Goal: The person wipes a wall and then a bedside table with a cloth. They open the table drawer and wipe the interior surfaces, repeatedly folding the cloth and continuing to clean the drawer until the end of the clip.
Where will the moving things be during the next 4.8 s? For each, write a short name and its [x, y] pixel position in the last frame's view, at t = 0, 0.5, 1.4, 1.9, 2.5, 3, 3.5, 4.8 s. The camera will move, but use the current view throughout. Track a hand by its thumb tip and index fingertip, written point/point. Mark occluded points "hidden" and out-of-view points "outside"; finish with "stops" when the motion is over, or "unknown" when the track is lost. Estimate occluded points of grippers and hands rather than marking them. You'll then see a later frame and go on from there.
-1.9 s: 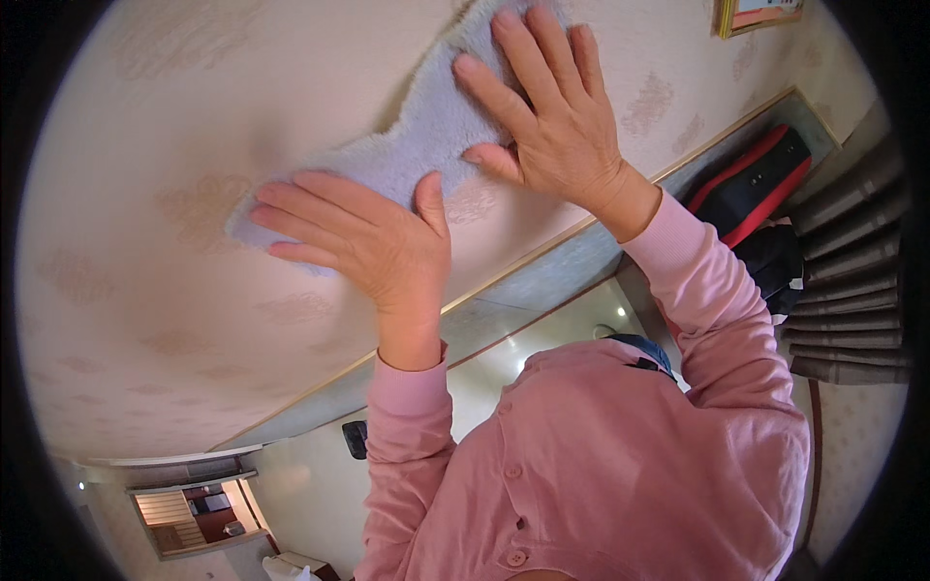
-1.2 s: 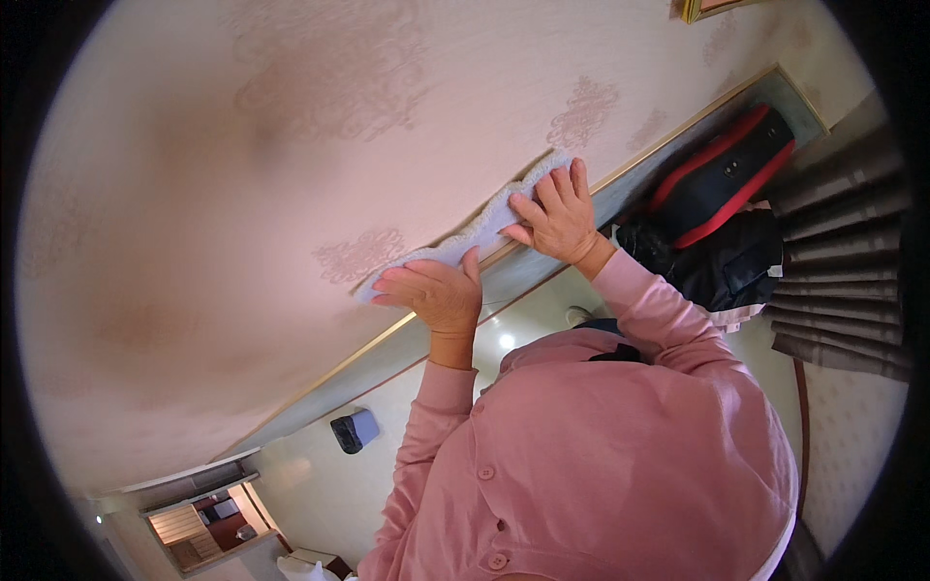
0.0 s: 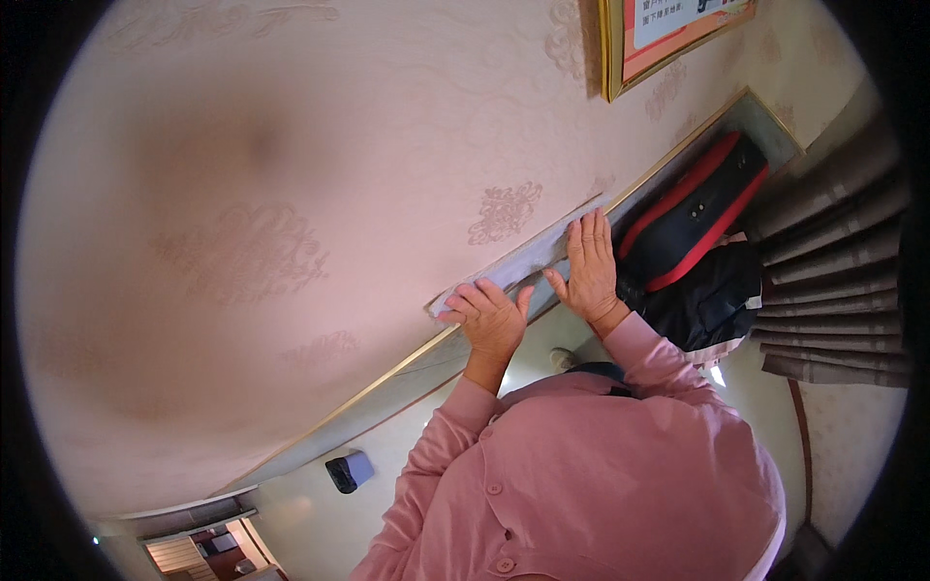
light gray cleaning cloth: [520, 264] [521, 239] [437, 194] [73, 148] hidden hidden hidden [541, 110]
left hand: [525, 289]/[474, 278] [525, 267]/[475, 259] [456, 221]/[328, 223] unknown
right hand: [549, 269]/[576, 221] [533, 247]/[588, 191] [472, 205]/[530, 88] unknown

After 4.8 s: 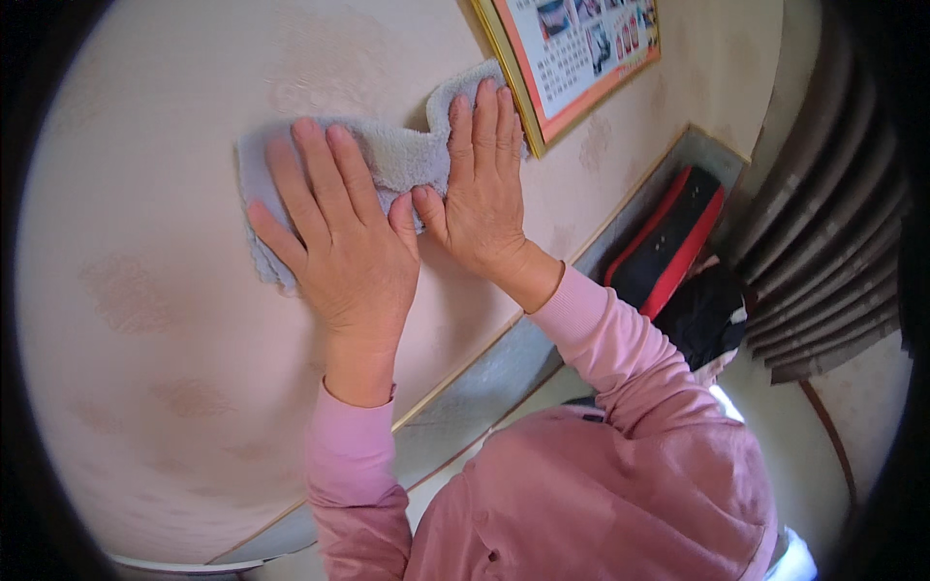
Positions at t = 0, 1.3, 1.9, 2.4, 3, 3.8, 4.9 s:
light gray cleaning cloth: [395, 163] [513, 343] [457, 501] outside outside outside outside
left hand: [402, 191]/[335, 130] [533, 375]/[502, 343] [452, 511]/[433, 501] outside outside outside outside
right hand: [414, 186]/[463, 99] [525, 364]/[518, 321] [456, 492]/[431, 498] outside outside outside outside

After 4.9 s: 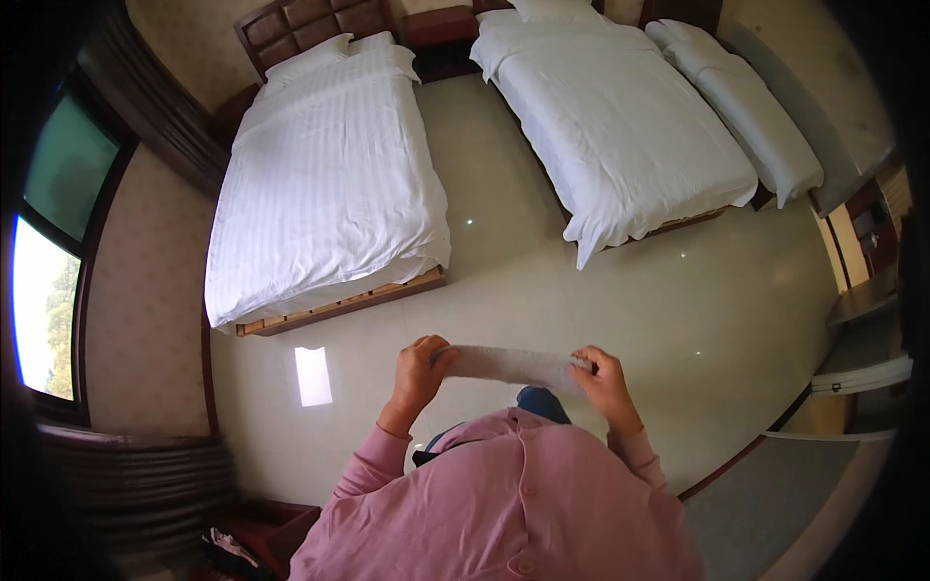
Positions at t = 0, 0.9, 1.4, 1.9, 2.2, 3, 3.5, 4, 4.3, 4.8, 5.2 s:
light gray cleaning cloth: [510, 366] [507, 166] [470, 114] [451, 68] [459, 63] [439, 27] [414, 18] [422, 11] [421, 4] [430, 5] [436, 9]
left hand: [455, 356]/[449, 354] [502, 181]/[500, 180] [473, 120]/[480, 124] [448, 86]/[438, 68] [448, 76]/[446, 69] [429, 30]/[427, 28] [406, 22]/[404, 21] [413, 15]/[413, 14] [414, 7]/[415, 5] [423, 6]/[424, 5] [431, 10]/[434, 7]
right hand: [569, 372]/[573, 363] [506, 183]/[510, 159] [490, 126]/[481, 112] [469, 65]/[460, 61] [473, 52]/[464, 48] [455, 25]/[451, 23] [426, 14]/[421, 13] [435, 7]/[432, 7] [432, 2]/[429, 2] [439, 5]/[439, 4] [438, 9]/[439, 9]

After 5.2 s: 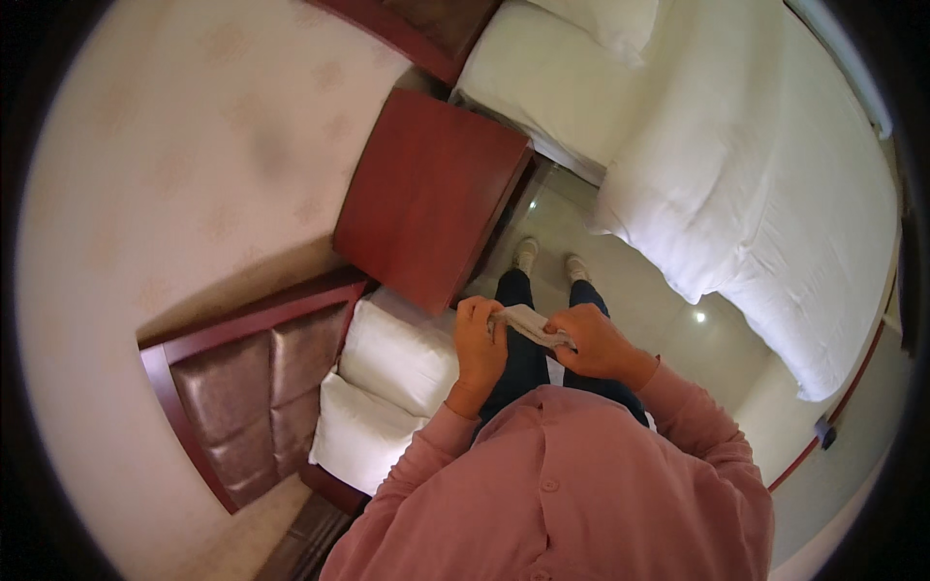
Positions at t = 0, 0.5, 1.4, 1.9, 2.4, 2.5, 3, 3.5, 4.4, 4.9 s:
light gray cleaning cloth: [532, 325] [501, 295] [439, 354] [406, 287] [410, 256] [408, 259] [411, 266] [395, 257] [379, 223] [409, 191]
left hand: [499, 318]/[499, 307] [496, 315]/[490, 304] [432, 353]/[429, 343] [361, 278]/[353, 269] [409, 246]/[381, 231] unknown
right hand: [563, 346]/[553, 331] [498, 316]/[503, 298] [436, 353]/[438, 336] [442, 284]/[449, 272] [422, 277]/[410, 254] [421, 277]/[410, 252] [421, 293]/[413, 267] [402, 288]/[393, 261] [388, 245]/[377, 221] [416, 209]/[409, 185]

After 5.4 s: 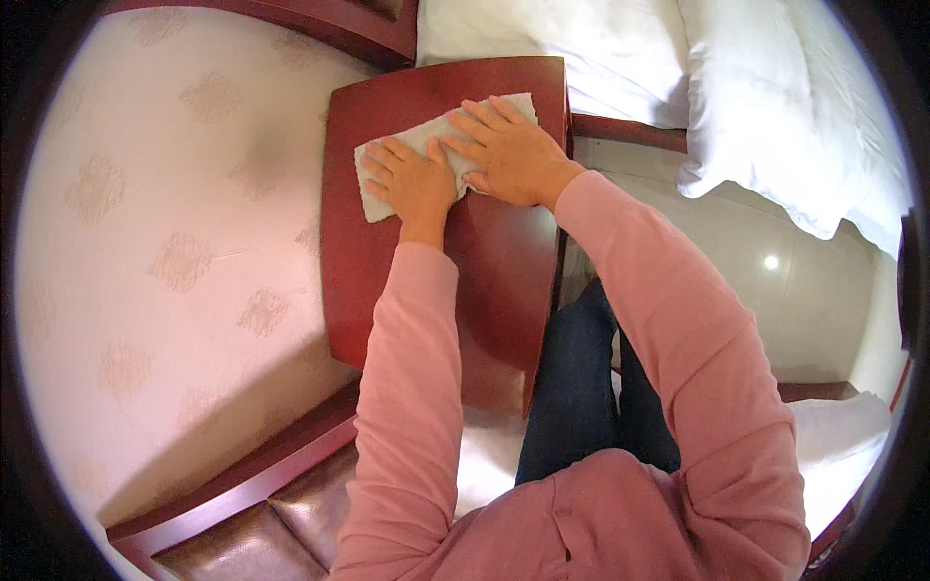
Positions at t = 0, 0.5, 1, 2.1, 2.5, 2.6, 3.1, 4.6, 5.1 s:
light gray cleaning cloth: [445, 154] [477, 108] [486, 157] [472, 343] [459, 345] [448, 343] [410, 331] [459, 322] [468, 348]
left hand: [433, 140]/[381, 138] [464, 87]/[412, 79] [481, 139]/[431, 118] [484, 327]/[429, 313] [456, 330]/[401, 322] [444, 329]/[389, 322] [401, 313]/[350, 316] [482, 363]/[460, 347] [466, 360]/[480, 342]

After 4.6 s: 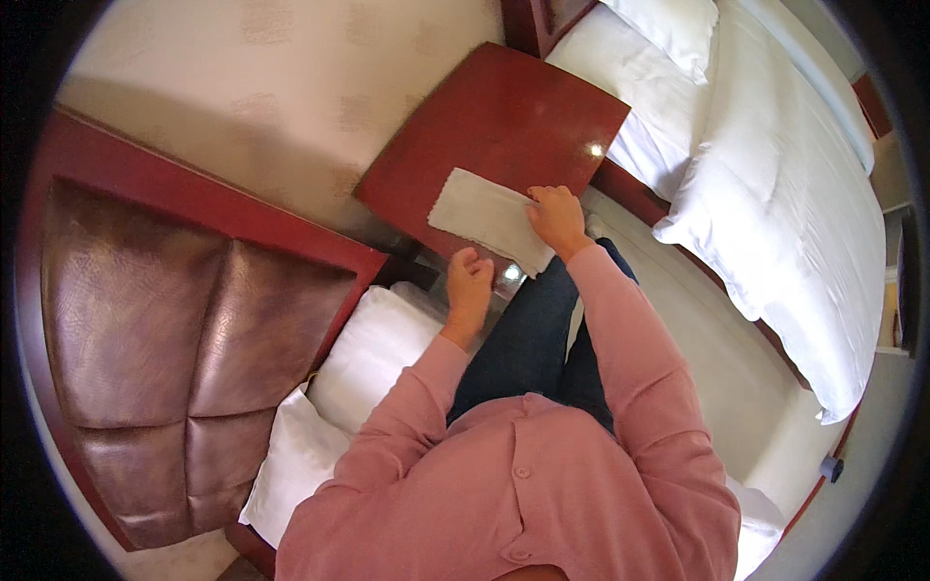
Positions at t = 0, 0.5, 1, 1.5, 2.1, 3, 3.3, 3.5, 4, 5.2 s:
light gray cleaning cloth: [493, 219] [497, 231] [497, 227] [493, 174] [504, 211] [458, 123] [457, 105] [469, 90] [491, 62] [560, 165]
left hand: [489, 261]/[474, 247] [489, 241]/[497, 244] [459, 232]/[453, 226] [452, 192]/[440, 182] [457, 223]/[439, 199] [445, 148]/[426, 125] [449, 148]/[428, 125] [458, 151]/[434, 125] [458, 153]/[434, 128] [431, 142]/[418, 123]
right hand: [531, 207]/[531, 193] [501, 222]/[506, 216] [522, 214]/[524, 218] [531, 197]/[540, 169] [484, 233]/[487, 195] [452, 143]/[444, 118] [453, 120]/[446, 97] [461, 102]/[458, 80] [479, 71]/[482, 52] [546, 181]/[558, 155]

